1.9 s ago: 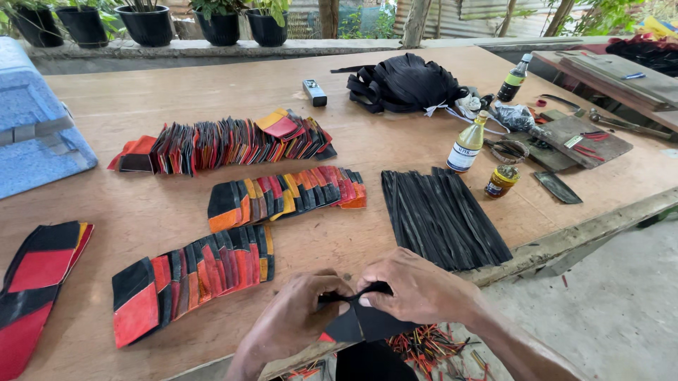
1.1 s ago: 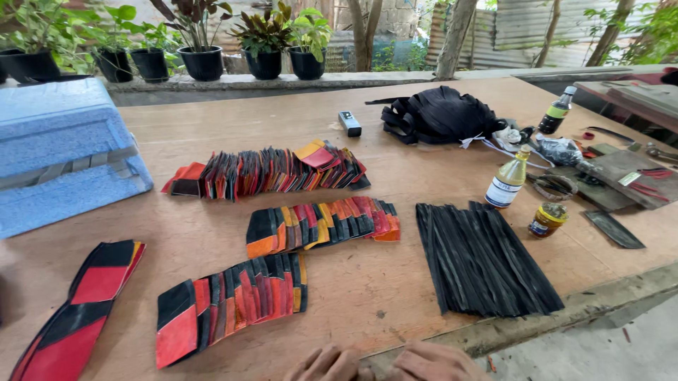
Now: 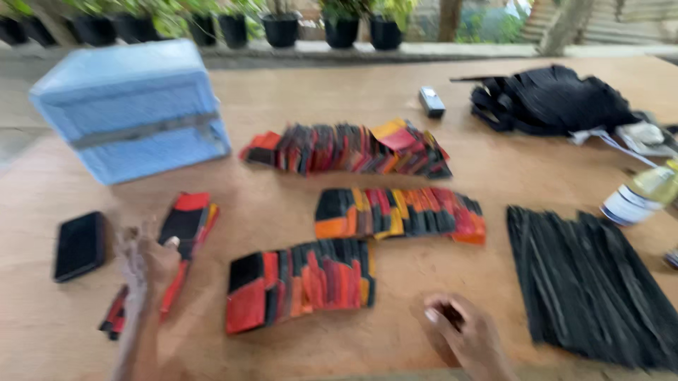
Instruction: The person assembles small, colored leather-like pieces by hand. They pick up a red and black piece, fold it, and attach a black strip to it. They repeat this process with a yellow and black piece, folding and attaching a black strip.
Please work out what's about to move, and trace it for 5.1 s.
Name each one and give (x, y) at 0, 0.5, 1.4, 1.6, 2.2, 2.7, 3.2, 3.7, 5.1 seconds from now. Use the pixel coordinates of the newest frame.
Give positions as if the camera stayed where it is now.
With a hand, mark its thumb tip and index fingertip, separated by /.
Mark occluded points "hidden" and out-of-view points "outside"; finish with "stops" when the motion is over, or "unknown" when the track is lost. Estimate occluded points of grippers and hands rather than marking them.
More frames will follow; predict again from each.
yellow and black leather piece: hidden hidden (413, 305) (418, 301) (405, 299) (409, 304) (412, 300) (387, 265) (463, 378)
yellow and black leather piece: hidden hidden (470, 292) (473, 291) (451, 311) stops
black zipper strip: hidden hidden hidden hidden hidden (607, 325) outside (519, 369) (500, 372)
left hand: (174, 240)/(159, 223) (260, 255)/(249, 234) (370, 297)/(365, 261) (423, 338)/(423, 289) (416, 331)/(405, 302) (423, 346)/(415, 310) (421, 319)/(415, 316) (378, 256)/(372, 247) (458, 330)/(463, 321)
right hand: (432, 313)/(432, 306) (423, 312)/(427, 306) (427, 340)/(431, 318) (432, 335)/(443, 305) (525, 219)/(533, 226) (596, 260)/(594, 261) (543, 371)/(536, 361) (511, 340)/(508, 335) (480, 340)/(481, 330)

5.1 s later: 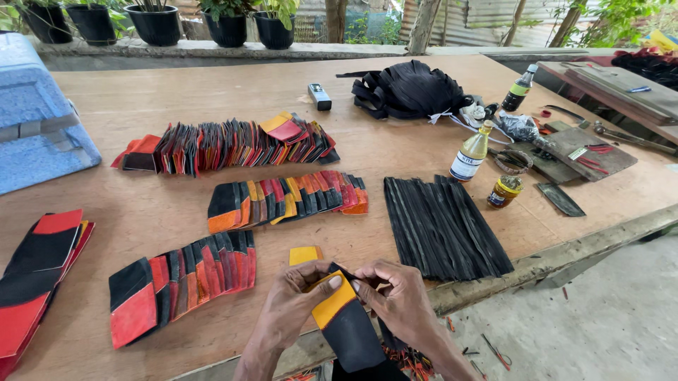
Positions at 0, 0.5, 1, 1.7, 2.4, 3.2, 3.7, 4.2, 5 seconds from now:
yellow and black leather piece: (345, 320) (336, 320) (337, 318) (326, 306) (331, 301) (332, 283) (327, 271) (320, 258) (318, 249)
black zipper strip: (372, 305) (357, 290) (355, 291) (351, 288) (355, 282) (353, 268) (354, 269) (353, 266) (352, 261)
left hand: (337, 281)/(342, 274) (325, 272)/(330, 272) (326, 267)/(331, 270) (322, 275)/(321, 264) (334, 271)/(330, 245) (340, 269)/(327, 229) (342, 271)/(318, 217) (347, 274)/(310, 207) (351, 266)/(301, 199)
right hand: (355, 284)/(356, 277) (350, 283)/(346, 278) (346, 286)/(341, 281) (348, 282)/(341, 269) (349, 273)/(343, 263) (355, 273)/(349, 260) (358, 275)/(347, 266) (362, 277)/(350, 268) (365, 282)/(355, 280)

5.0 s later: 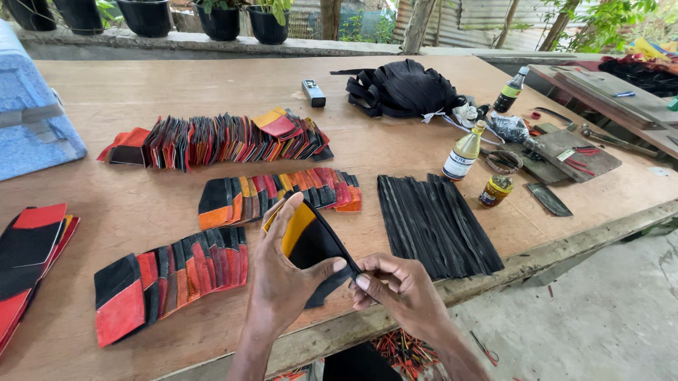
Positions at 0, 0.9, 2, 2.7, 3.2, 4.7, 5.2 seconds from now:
yellow and black leather piece: (314, 246) (310, 235) (314, 256) (351, 306) (351, 304) (339, 291) (321, 290)
black zipper strip: (347, 258) (350, 251) (346, 250) (373, 277) (381, 287) (378, 277) (374, 277)
left hand: (346, 263)/(297, 195) (345, 245)/(289, 183) (311, 254)/(296, 222) (349, 273)/(352, 257) (327, 275)/(326, 259) (335, 285)/(325, 274) (304, 275)/(295, 263)
right hand: (360, 279)/(350, 277) (357, 266)/(354, 254) (337, 256)/(351, 254) (356, 280)/(365, 275) (376, 294)/(378, 283) (377, 284)/(379, 276) (372, 291)/(379, 292)

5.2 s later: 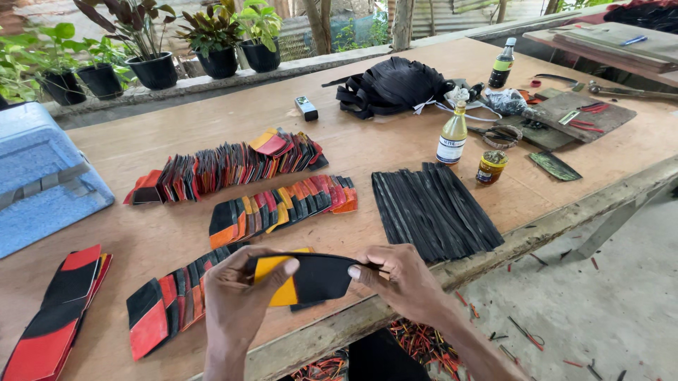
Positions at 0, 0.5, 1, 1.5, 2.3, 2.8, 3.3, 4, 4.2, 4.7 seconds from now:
yellow and black leather piece: (307, 279) (286, 265) (295, 278) (289, 266) (253, 296) (246, 298) (265, 300) (277, 290) (288, 288) (299, 293)
yellow and black leather piece: (307, 306) (307, 306) (307, 306) (307, 306) (307, 306) (303, 276) (308, 301) (340, 282) (349, 289) (349, 287)
black zipper strip: (354, 261) (340, 262) (329, 258) (312, 256) (273, 241) (247, 254) (268, 260) (294, 254) (303, 255) (321, 263)
left hand: (290, 268)/(282, 259) (323, 265)/(311, 246) (291, 279)/(283, 246) (293, 260)/(295, 251) (252, 257)/(245, 247) (244, 267)/(235, 257) (265, 271)/(258, 261) (287, 264)/(287, 256) (299, 265)/(298, 255) (316, 277)/(320, 264)
right hand: (352, 273)/(362, 274) (336, 275)/(346, 283) (326, 265)/(327, 254) (309, 264)/(309, 255) (324, 254)/(321, 242) (310, 288)/(301, 260) (333, 312)/(317, 299) (336, 273)/(328, 257) (331, 282)/(324, 268) (331, 275)/(327, 264)

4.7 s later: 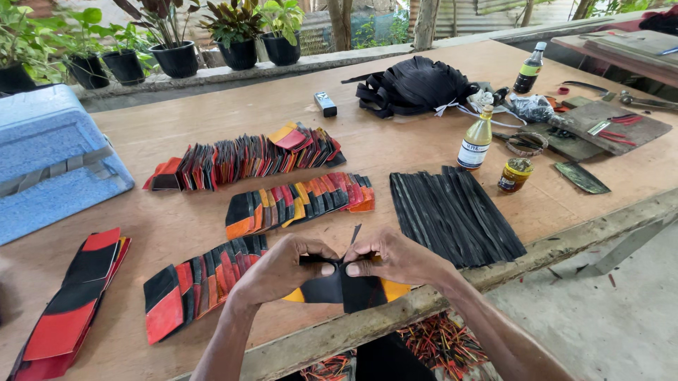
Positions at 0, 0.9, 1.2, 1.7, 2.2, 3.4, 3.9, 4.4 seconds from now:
yellow and black leather piece: (316, 290) (320, 298) (322, 298) (286, 261) (269, 274) (322, 236) (345, 228) (366, 221)
yellow and black leather piece: (373, 290) (382, 299) (384, 299) (378, 308) (368, 303) (436, 242) (462, 235) (487, 228)
black zipper strip: (339, 261) (339, 270) (343, 270) (340, 266) (342, 270) (388, 254) (413, 253) (427, 246)
left hand: (333, 275)/(338, 263) (336, 284)/(342, 271) (340, 282)/(344, 268) (335, 278)/(336, 270) (339, 275)/(330, 269) (377, 264)/(380, 249) (402, 262)/(400, 248) (412, 258)/(425, 228)
right hand: (349, 275)/(345, 263) (347, 283)/(352, 276) (349, 279)/(353, 269) (347, 278)/(357, 269) (352, 284)/(352, 270) (402, 260)/(401, 254) (436, 252)/(434, 249) (443, 253)/(440, 245)

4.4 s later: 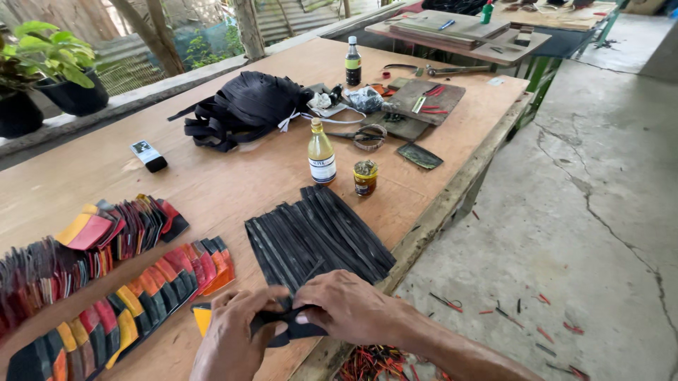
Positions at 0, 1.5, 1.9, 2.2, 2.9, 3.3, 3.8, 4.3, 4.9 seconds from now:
yellow and black leather piece: (208, 316) (199, 331) (192, 320) (185, 327) (226, 289) (246, 271) (217, 271) (202, 269) (224, 260)
yellow and black leather piece: (308, 328) (311, 340) (313, 325) (294, 331) (297, 312) (295, 320) (294, 326) (278, 346) (288, 333)
black zipper strip: (290, 313) (282, 317) (271, 315) (273, 316) (284, 273) (277, 283) (258, 288) (254, 293) (266, 290)
left hand: (281, 329)/(284, 289) (270, 329)/(272, 301) (269, 325)/(262, 305) (266, 326)/(259, 306) (267, 339)/(263, 318) (256, 319)/(246, 287) (249, 302)/(242, 290) (249, 304)/(239, 296) (261, 301)/(252, 293)
right hand: (305, 320)/(300, 311) (292, 327)/(300, 315) (287, 310)/(281, 305) (290, 331)/(274, 306) (271, 296)/(273, 281) (269, 307)/(269, 287) (279, 296)/(268, 295) (273, 333)/(251, 302) (282, 299)/(280, 295)

